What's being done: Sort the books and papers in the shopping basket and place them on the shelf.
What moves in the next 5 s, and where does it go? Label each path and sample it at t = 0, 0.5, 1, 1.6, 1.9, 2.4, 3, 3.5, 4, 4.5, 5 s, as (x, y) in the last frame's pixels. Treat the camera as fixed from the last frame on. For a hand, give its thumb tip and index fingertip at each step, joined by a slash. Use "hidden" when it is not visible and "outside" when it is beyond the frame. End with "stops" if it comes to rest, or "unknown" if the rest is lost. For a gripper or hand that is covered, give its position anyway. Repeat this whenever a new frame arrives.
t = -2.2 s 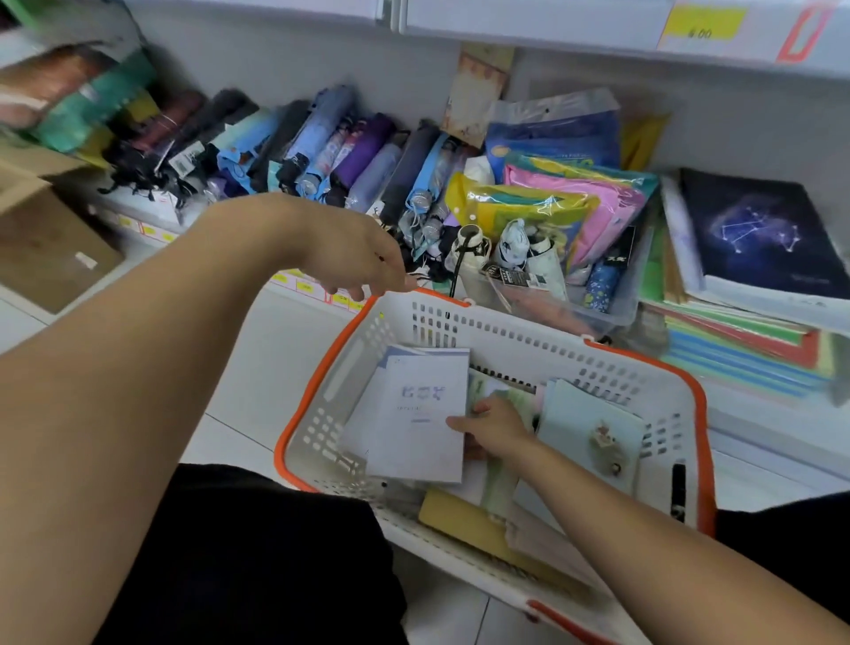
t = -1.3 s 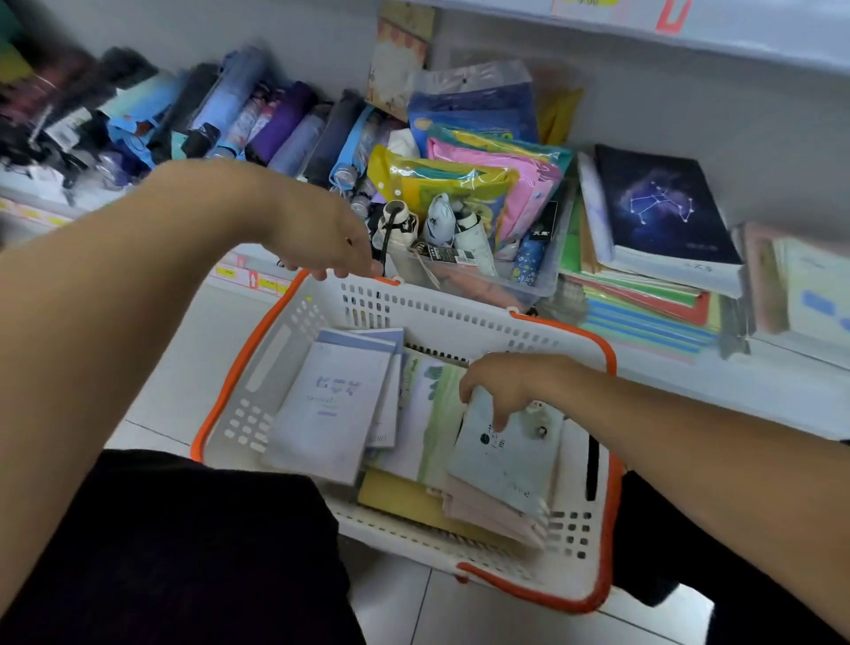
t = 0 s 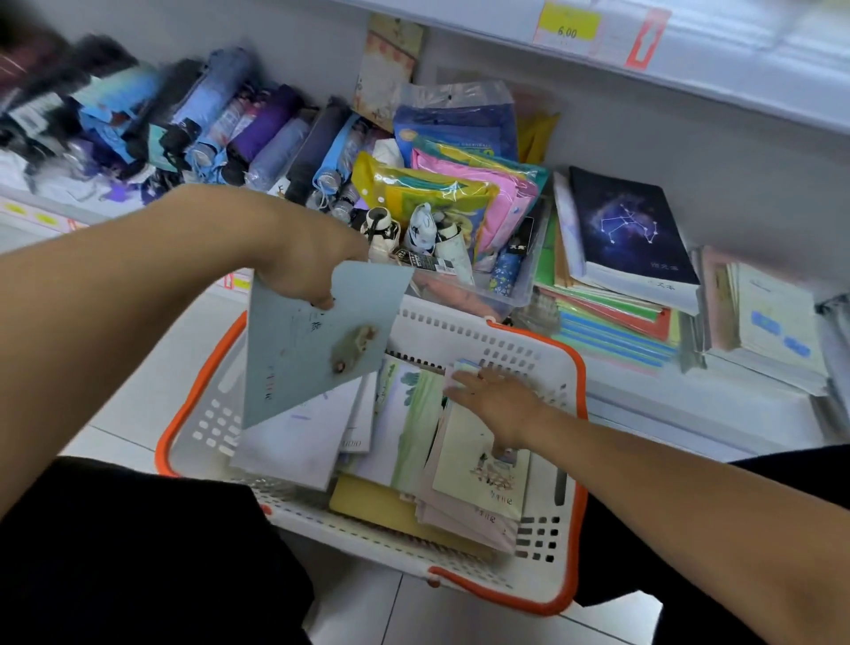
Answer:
blue-gray illustrated notebook: (316, 335) (348, 288) hidden hidden hidden hidden hidden hidden hidden hidden hidden
cream illustrated notebook: (483, 455) (445, 420) (364, 65) outside outside hidden hidden hidden hidden hidden hidden
pale pink illustrated notebook: (465, 524) (465, 524) (465, 524) (465, 524) (465, 524) (465, 524) (487, 477) (369, 316) (339, 302) hidden hidden
pale pink illustrated notebook: hidden hidden hidden hidden hidden hidden hidden (481, 466) (480, 472) (505, 343) (532, 82)
left hand: (330, 304)/(360, 270) (432, 261)/(364, 277) (311, 41)/outside outside outside (406, 203)/(385, 219) (406, 285)/(390, 282) (347, 300)/(369, 290) (325, 263)/(371, 267) (378, 188)/(405, 159) (473, 154)/(485, 119)
right hand: (498, 455)/(449, 387) (460, 347)/(458, 342) outside outside outside (408, 352)/(403, 329) (481, 450)/(448, 421) (393, 282)/(393, 259) (476, 436)/(447, 390) (520, 274)/(504, 269) (464, 98)/(485, 91)

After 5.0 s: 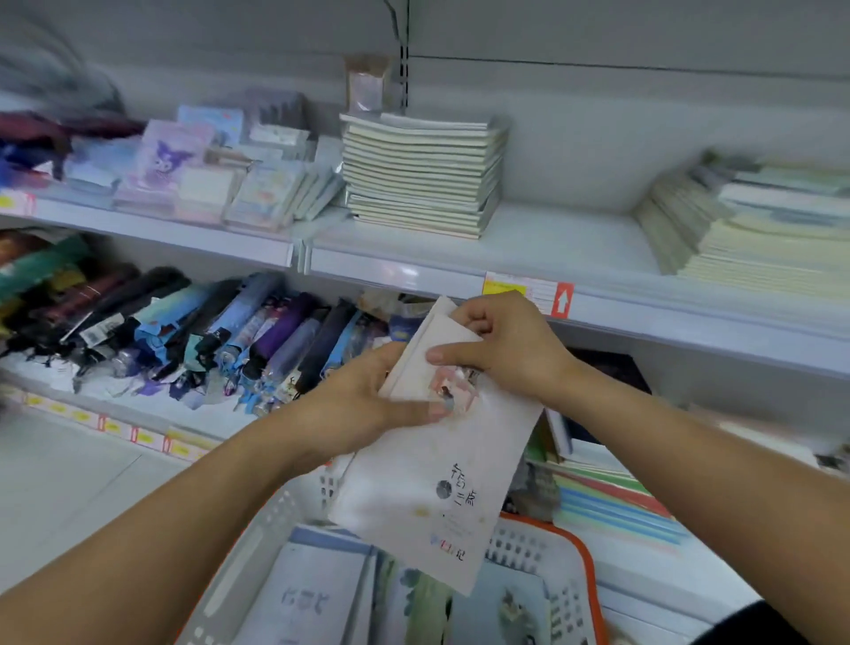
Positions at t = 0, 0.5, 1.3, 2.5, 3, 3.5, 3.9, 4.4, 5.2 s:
pale pink illustrated notebook: (438, 450) (370, 253) (409, 73) hidden hidden hidden hidden hidden hidden
blue-gray illustrated notebook: (502, 609) hidden hidden outside (344, 583) (320, 574) (339, 570) (464, 413) hidden
cream illustrated notebook: hidden hidden hidden hidden outside outside outside (437, 528) (461, 78)
left hand: (437, 401)/(445, 372) (360, 257)/(363, 243) (344, 202)/(364, 208) (399, 492)/(388, 487) (330, 509)/(354, 487) (322, 493)/(376, 469) (344, 493)/(389, 477) (444, 456)/(466, 438) (385, 191)/(377, 131)
right hand: (428, 356)/(445, 346) (437, 300)/(439, 282) (450, 108)/(463, 99) outside/(455, 623) (381, 503)/(393, 467) outside/(457, 609) outside/(446, 616) (453, 446)/(451, 443) (520, 183)/(506, 162)

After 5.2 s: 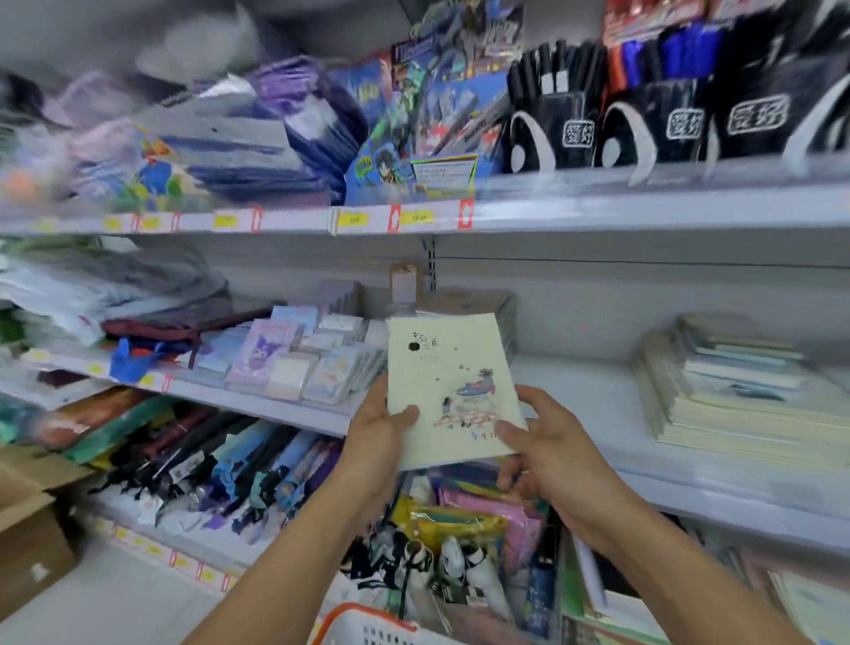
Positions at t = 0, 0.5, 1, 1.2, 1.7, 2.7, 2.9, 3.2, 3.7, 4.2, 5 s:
cream illustrated notebook: (452, 388) (451, 297) hidden hidden hidden hidden hidden hidden (452, 330) hidden hidden
notebook with three toy rabbits: outside outside outside outside outside outside outside (450, 580) hidden hidden hidden
notebook with bear bottles: hidden hidden hidden hidden outside outside outside outside (429, 461) (455, 291) hidden
left hand: (415, 411)/(410, 368) (393, 323)/(399, 323) outside outside outside outside outside outside/(455, 609) (396, 476)/(387, 415) (434, 303)/(415, 298) outside
right hand: (499, 416)/(491, 398) (479, 300)/(474, 292) outside outside outside outside outside outside/(425, 631) (457, 470)/(450, 448) (478, 303)/(473, 295) outside

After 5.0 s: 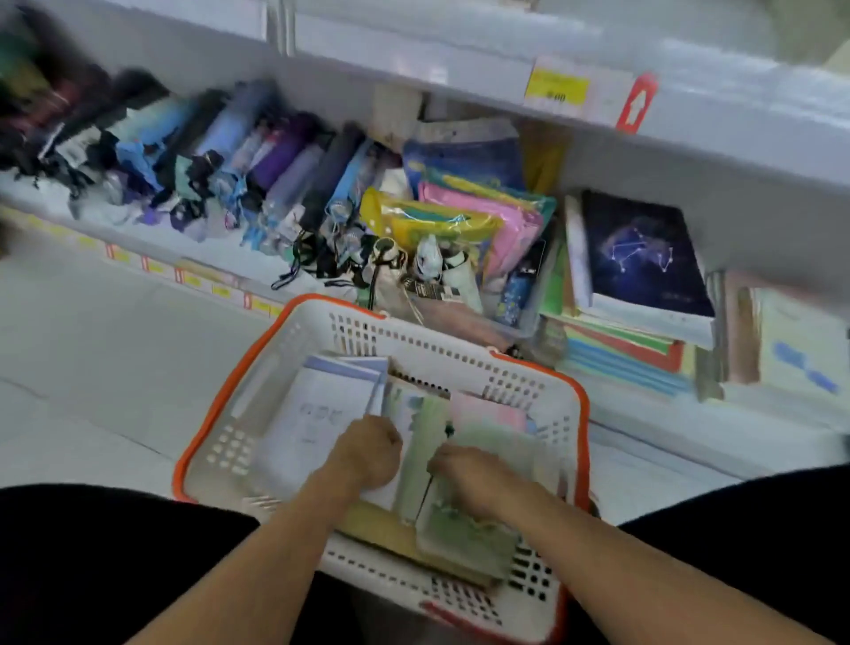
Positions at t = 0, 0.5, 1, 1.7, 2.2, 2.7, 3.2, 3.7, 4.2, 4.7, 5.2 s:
green notebook with cartoon bear: (478, 499) (479, 493) (482, 498) (395, 416) (409, 238) outside outside hidden hidden hidden hidden
pink notebook with teacup: (486, 412) (486, 412) (486, 412) (484, 473) (439, 410) outside outside outside hidden hidden hidden
notebook with blue flowerpots: hidden hidden hidden hidden (479, 498) (479, 498) (479, 498) (479, 498) (479, 498) (477, 488) (432, 418)
left hand: (400, 445)/(400, 452) (437, 504)/(420, 474) (457, 523)/(441, 495) (382, 418)/(383, 404) (420, 334)/(444, 346) outside outside outside (409, 488)/(409, 481) (432, 505)/(421, 485) (393, 430)/(399, 439)
right hand: (456, 491)/(435, 467) (456, 492)/(433, 473) (461, 486)/(448, 478) (478, 467)/(449, 451) (423, 374)/(418, 351) outside outside outside (474, 482)/(431, 468) (454, 487)/(431, 478) (452, 421)/(458, 383)

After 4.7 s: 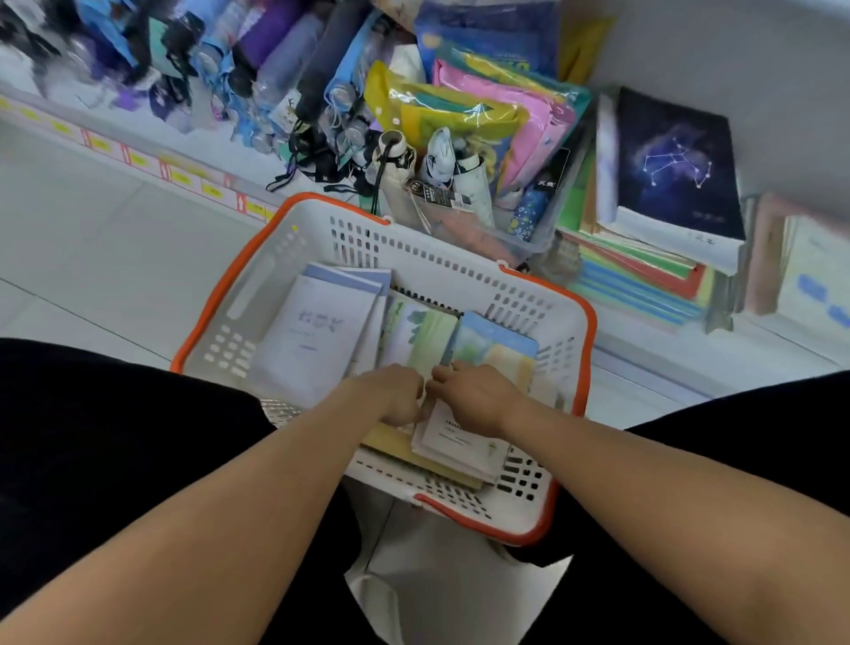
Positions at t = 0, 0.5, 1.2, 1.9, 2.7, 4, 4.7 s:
notebook with blue flowerpots: (475, 396) (436, 324) (406, 322) (442, 177) hidden hidden hidden
notebook with three toy rabbits: hidden (476, 399) (480, 390) (446, 301) hidden hidden hidden
notebook with blue flowerpots: hidden hidden hidden (480, 395) (480, 395) (480, 395) (443, 354)
left hand: (430, 411)/(419, 394) (394, 338)/(399, 347) (381, 325)/(376, 338) (398, 230)/(424, 230) unknown
right hand: (452, 397)/(430, 388) (454, 332)/(463, 295) (477, 390)/(424, 377) (403, 280)/(382, 254) unknown

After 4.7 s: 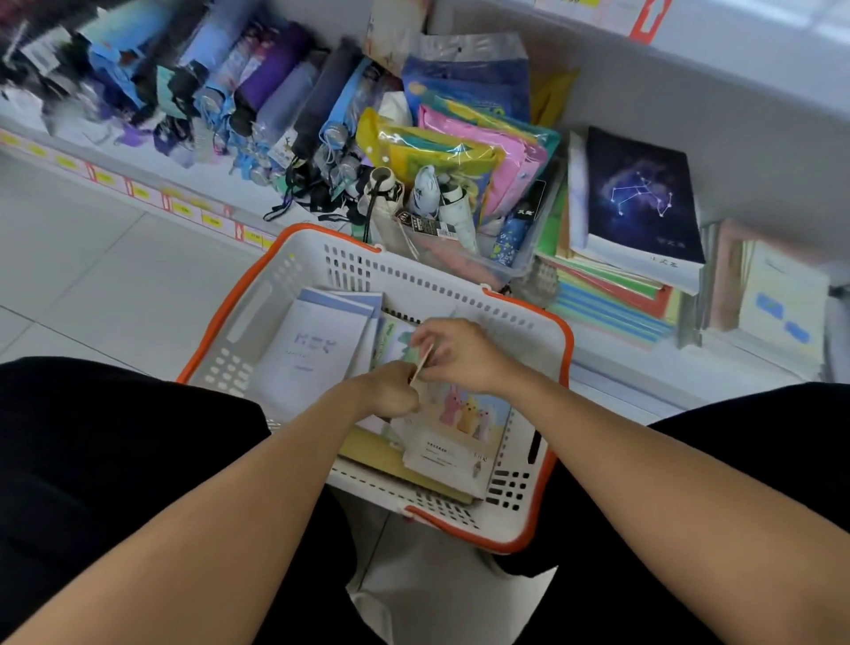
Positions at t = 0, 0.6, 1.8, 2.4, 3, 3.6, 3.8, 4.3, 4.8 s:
notebook with blue flowerpots: (432, 372) (388, 335) hidden hidden hidden hidden hidden hidden hidden
notebook with three toy rabbits: (460, 432) (462, 424) (446, 242) hidden outside hidden hidden hidden hidden
notebook with three toy rabbits: hidden hidden (461, 412) (461, 412) (461, 412) (461, 412) (461, 412) (473, 412) (425, 317)
left hand: (422, 400)/(424, 391) (364, 346)/(369, 336) (408, 218)/(433, 195) outside outside (382, 411)/(386, 418) (398, 407)/(410, 409) (399, 422)/(401, 418) (390, 336)/(397, 333)
right hand: (424, 377)/(412, 349) (463, 419)/(437, 411) (399, 205)/(378, 111) outside outside (453, 428)/(429, 412) (459, 427)/(411, 406) (462, 416)/(439, 408) (470, 328)/(466, 330)

